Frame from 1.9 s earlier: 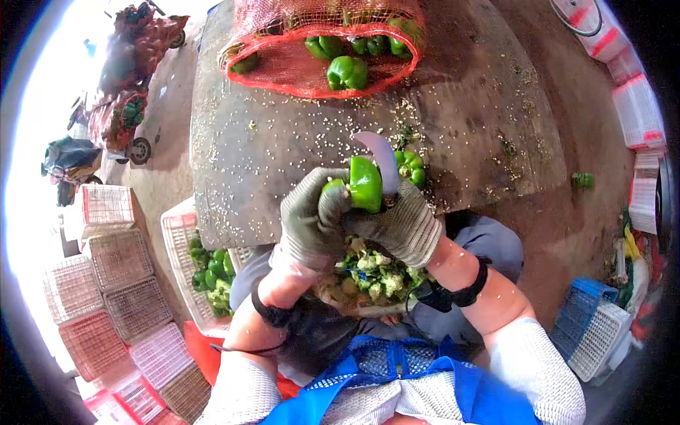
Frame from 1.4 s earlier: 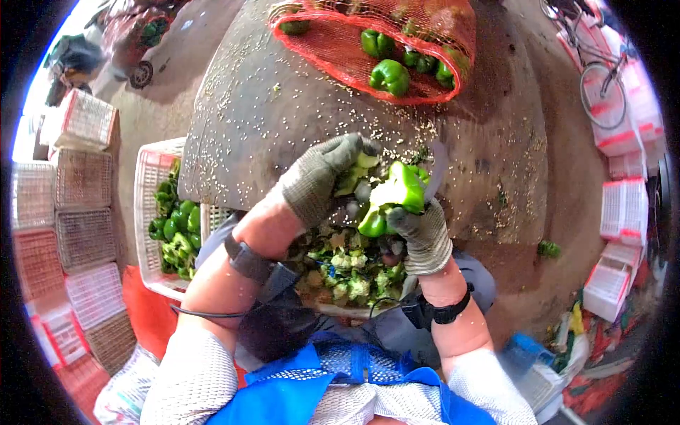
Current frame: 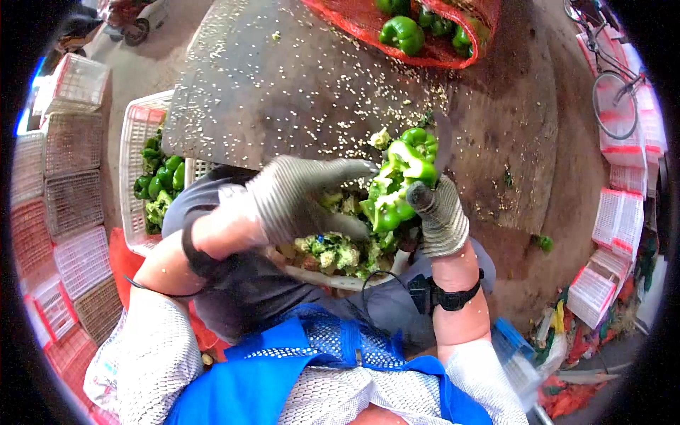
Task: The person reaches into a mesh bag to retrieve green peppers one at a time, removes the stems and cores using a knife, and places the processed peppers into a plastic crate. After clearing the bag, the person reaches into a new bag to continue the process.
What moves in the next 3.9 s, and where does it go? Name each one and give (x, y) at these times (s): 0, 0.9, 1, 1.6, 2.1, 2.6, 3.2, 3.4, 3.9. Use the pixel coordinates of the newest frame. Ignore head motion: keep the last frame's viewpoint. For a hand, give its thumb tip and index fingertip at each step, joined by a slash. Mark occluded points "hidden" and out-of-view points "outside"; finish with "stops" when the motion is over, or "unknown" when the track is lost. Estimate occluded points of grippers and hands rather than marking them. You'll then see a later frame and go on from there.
curved knife: (441, 159) (447, 221) (474, 210) (479, 172) (398, 162) (441, 165) (419, 183) (404, 204) (396, 198)
green bell pepper: (420, 143) (420, 143) (420, 143) (392, 139) (373, 120) (347, 135) (394, 165) (380, 198) (354, 209)
left hand: (355, 233)/(369, 183) (240, 194)/(218, 144) (342, 195)/(338, 130) (418, 184)/(406, 94) (410, 177)/(381, 71) (333, 123)/(371, 92) (419, 214)/(411, 138) (389, 241)/(396, 177) (339, 229)/(356, 198)
right hand: (407, 187)/(394, 168) (473, 194)/(446, 176) (502, 184)/(476, 170) (447, 178)/(454, 151) (366, 171)/(367, 148) (368, 193)/(383, 155) (367, 204)/(414, 143) (357, 227)/(400, 168) (343, 234)/(364, 177)

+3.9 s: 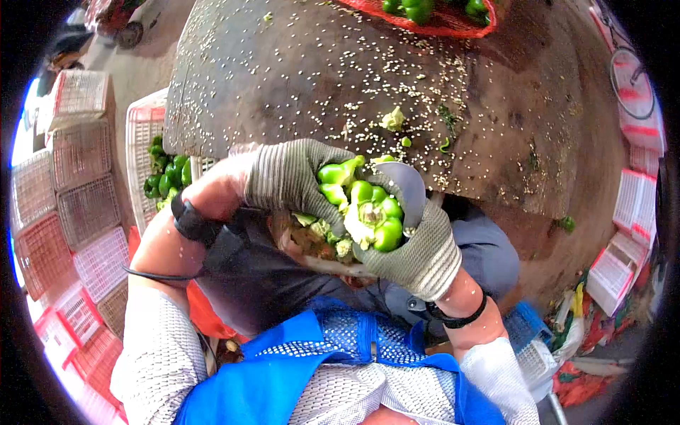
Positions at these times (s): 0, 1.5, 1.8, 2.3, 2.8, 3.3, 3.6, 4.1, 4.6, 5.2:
curved knife: (411, 197) (457, 182) (444, 165) (417, 147) (464, 172) (424, 192) (423, 199) (504, 174) (473, 158) (418, 168)
green bell pepper: (364, 207) (390, 175) (402, 169) (391, 153) (436, 159) (366, 174) (135, 207) hidden hidden hidden
green bell pepper: (416, 8) (416, 8) (416, 8) (416, 8) (416, 8) (416, 8) (416, 8) (416, 8) outside (402, 169)
left hand: (345, 236)/(366, 195) (390, 208)/(404, 165) (396, 206)/(414, 163) (382, 140)/(394, 144) (363, 161)/(374, 130) (347, 228)/(342, 199) (141, 212)/(127, 199) (413, 9)/outside (441, 9)/outside (403, 227)/(441, 99)
right hand: (352, 239)/(374, 172) (378, 226)/(421, 133) (380, 210)/(422, 126) (375, 168)/(404, 127) (442, 164)/(432, 131) (393, 204)/(370, 140) (413, 211)/(388, 163) (472, 185)/(454, 161) (445, 175)/(440, 153) (387, 194)/(397, 160)

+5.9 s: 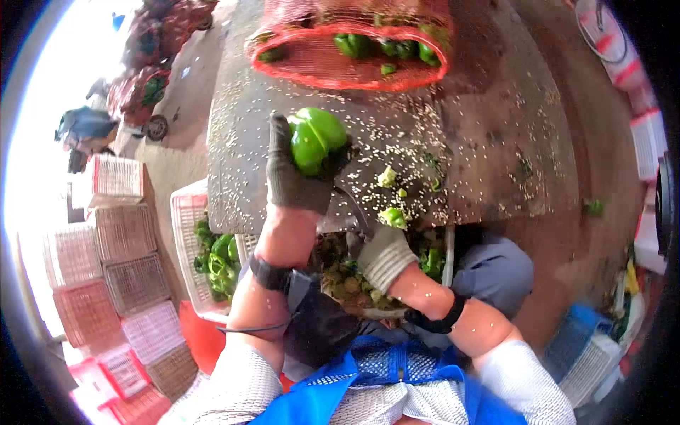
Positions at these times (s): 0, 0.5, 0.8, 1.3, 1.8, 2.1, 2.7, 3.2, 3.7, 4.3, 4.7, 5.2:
curved knife: (359, 215) (410, 201) (417, 191) (424, 187) (406, 203) (394, 214) (429, 191) (425, 201) (413, 189) (425, 188) (404, 191) (409, 230)
green bell pepper: (316, 139) (377, 211) (385, 217) (371, 202) (390, 233) (367, 234) (386, 216) (387, 223) (386, 204) (387, 223) (386, 221) (395, 256)
left hand: (278, 121)/(317, 120) (354, 164)/(392, 183) (394, 227)/(383, 180) (315, 143)/(354, 159) (183, 217)/(187, 212) (336, 245)/(330, 229) (383, 199)/(391, 198) (366, 200)/(381, 201) (361, 192)/(361, 192) (365, 194)/(383, 199) (372, 237)/(377, 206) (390, 306)/(399, 278)
right hand: (355, 239)/(358, 233) (373, 241)/(392, 173) (371, 241)/(394, 157) (379, 224)/(385, 185) (397, 238)/(384, 205) (357, 247)/(370, 186) (391, 220)/(385, 193) (362, 254)/(391, 176) (360, 238)/(391, 174) (373, 241)/(376, 193) (371, 253)/(384, 172) (378, 282)/(371, 236)

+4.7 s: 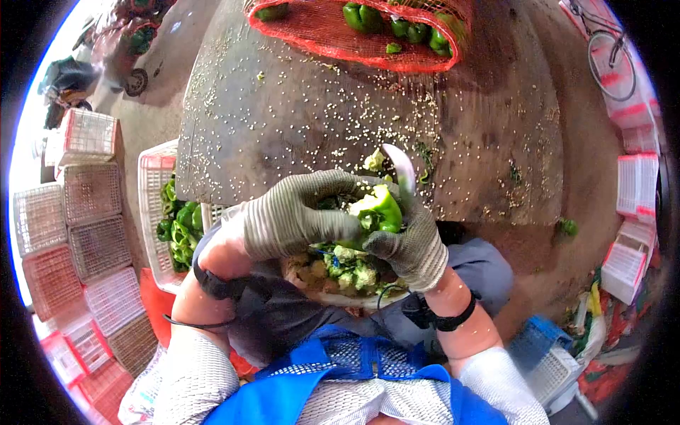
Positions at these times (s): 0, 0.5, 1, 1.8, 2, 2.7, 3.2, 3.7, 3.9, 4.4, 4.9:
curved knife: (406, 181) (403, 224) (403, 218) (386, 214) (377, 228) (435, 198) (424, 200) (409, 217) (381, 228) (351, 217) (346, 205)
green bell pepper: (377, 210) (386, 253) (382, 273) (215, 252) (141, 237) hidden hidden hidden hidden hidden hidden
green bell pepper: (362, 18) (362, 18) (362, 18) (362, 18) (362, 18) (362, 18) (339, 28) (349, 205) (349, 218) (352, 181) (350, 175)
left hand: (363, 228)/(369, 192) (373, 305)/(382, 273) (355, 283)/(376, 255) (227, 289)/(223, 265) (156, 245)/(156, 234) (371, 32)/(344, 9) (343, 19)/(344, 16) (362, 245)/(348, 145) (354, 260)/(365, 155) (377, 186)/(342, 108) (334, 146)/(338, 129)
right hand: (364, 248)/(381, 155) (364, 279)/(360, 226) (378, 247)/(365, 205) (370, 232)/(348, 203) (364, 254)/(348, 211) (410, 212)/(416, 174) (401, 215)/(394, 200) (376, 238)/(375, 218) (356, 251)/(355, 226) (332, 241)/(329, 233) (329, 237)/(327, 230)

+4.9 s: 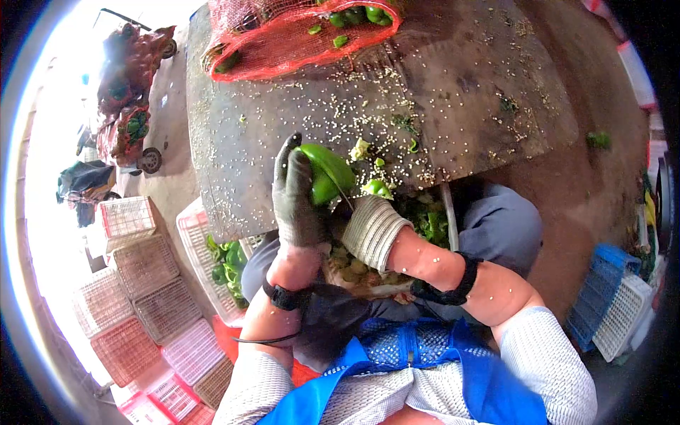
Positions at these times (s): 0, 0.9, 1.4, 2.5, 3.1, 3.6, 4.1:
curved knife: (345, 200) (396, 160) (376, 159) (389, 162) (379, 177) (369, 180) (355, 171)
green bell pepper: (324, 174) (366, 175) (352, 173) (365, 194) (363, 187) (353, 194) (342, 190)
left hand: (292, 157)/(300, 139) (328, 151)/(373, 154) (358, 174)/(340, 142) (158, 236)/(176, 224) (364, 218)/(368, 197) (364, 216)/(364, 193) (361, 233)/(370, 219)
right hand: (338, 234)/(338, 228) (356, 208)/(368, 134) (344, 199)/(357, 138) (360, 207)/(351, 169) (353, 203)/(360, 149) (337, 220)/(349, 166) (326, 246)/(327, 160)

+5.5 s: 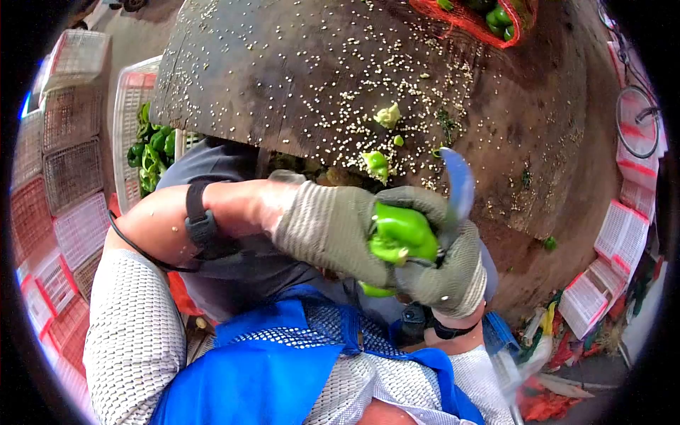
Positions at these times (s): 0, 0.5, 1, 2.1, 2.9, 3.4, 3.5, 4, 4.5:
curved knife: (459, 197) (476, 184) (479, 191) (479, 315) (192, 369) (195, 325) (216, 326) (193, 358) (416, 278)
green bell pepper: (402, 239) (410, 227) (428, 206) (431, 307) (97, 257) hidden hidden hidden hidden
left hand: (382, 283)/(407, 256) (369, 269)/(403, 244) (384, 224)/(396, 172) (274, 254)/(277, 227) (120, 270)/(101, 255) (205, 318)/(204, 312) (236, 304)/(240, 291) (221, 416)/(357, 377) outside
right hand: (378, 260)/(389, 199) (404, 241)/(404, 175) (431, 221)/(423, 168) (430, 323)/(434, 273) (169, 375)/(177, 305) (189, 343)/(202, 330) (204, 345)/(222, 333) (207, 371)/(231, 367) (353, 293)/(350, 273)

